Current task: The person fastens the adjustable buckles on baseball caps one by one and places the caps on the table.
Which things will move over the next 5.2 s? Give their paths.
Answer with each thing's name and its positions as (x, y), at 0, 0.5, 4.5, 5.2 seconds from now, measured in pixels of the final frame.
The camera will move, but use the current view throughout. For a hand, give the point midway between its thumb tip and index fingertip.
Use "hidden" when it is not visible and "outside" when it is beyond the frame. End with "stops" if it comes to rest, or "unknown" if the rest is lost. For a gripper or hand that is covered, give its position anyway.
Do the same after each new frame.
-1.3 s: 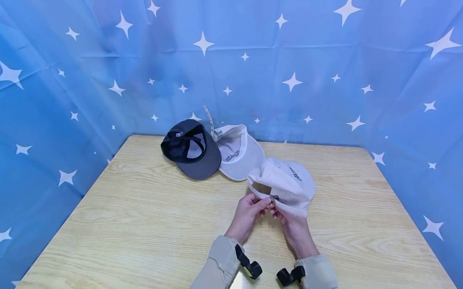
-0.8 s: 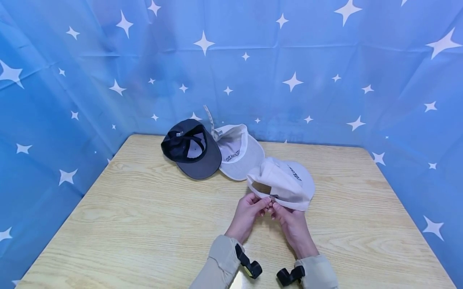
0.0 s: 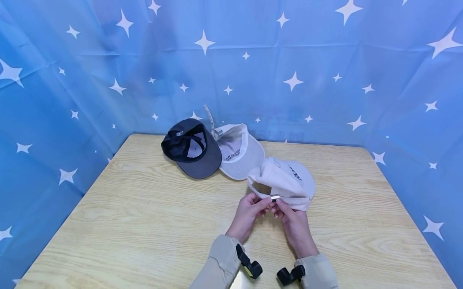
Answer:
pale pink baseball cap: (283, 182) (285, 181) (320, 187) (319, 189)
left hand: (276, 200) (261, 186) (298, 186) (295, 185)
right hand: (284, 199) (301, 190) (363, 188) (368, 195)

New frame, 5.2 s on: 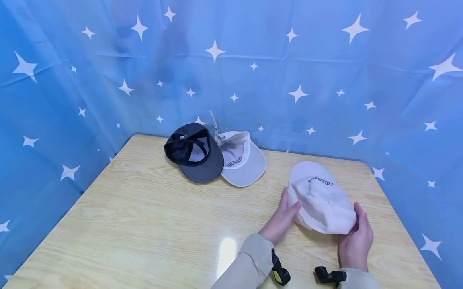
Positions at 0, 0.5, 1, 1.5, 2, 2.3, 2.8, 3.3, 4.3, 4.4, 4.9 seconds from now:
light gray baseball cap: (242, 158) (242, 158) (242, 158) (242, 158) (242, 158) (243, 157) (244, 161) (251, 164) (254, 170) (256, 170) (260, 167)
left hand: (297, 194) (280, 196) (258, 190) (237, 182) (238, 179) (238, 180) (234, 181) (246, 183) (245, 188) stops
right hand: (368, 208) (372, 211) (294, 202) (280, 187) (276, 173) (275, 170) (269, 175) (275, 182) (278, 191) (281, 192) (283, 194)

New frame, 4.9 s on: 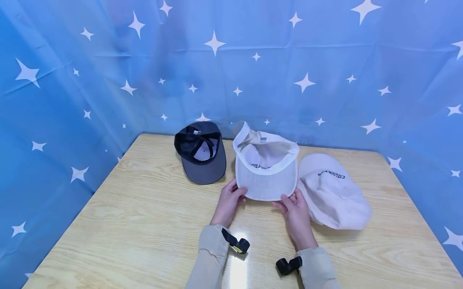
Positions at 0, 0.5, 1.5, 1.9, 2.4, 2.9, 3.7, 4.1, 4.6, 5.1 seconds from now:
light gray baseball cap: (265, 163) (270, 159) (278, 160) (276, 167) (262, 188) (265, 189) (267, 180) (275, 182) (270, 179) (266, 177)
left hand: (253, 184) (254, 186) (253, 186) (250, 184) (243, 178) (233, 176) (249, 181) (272, 208) (262, 198) (249, 187)

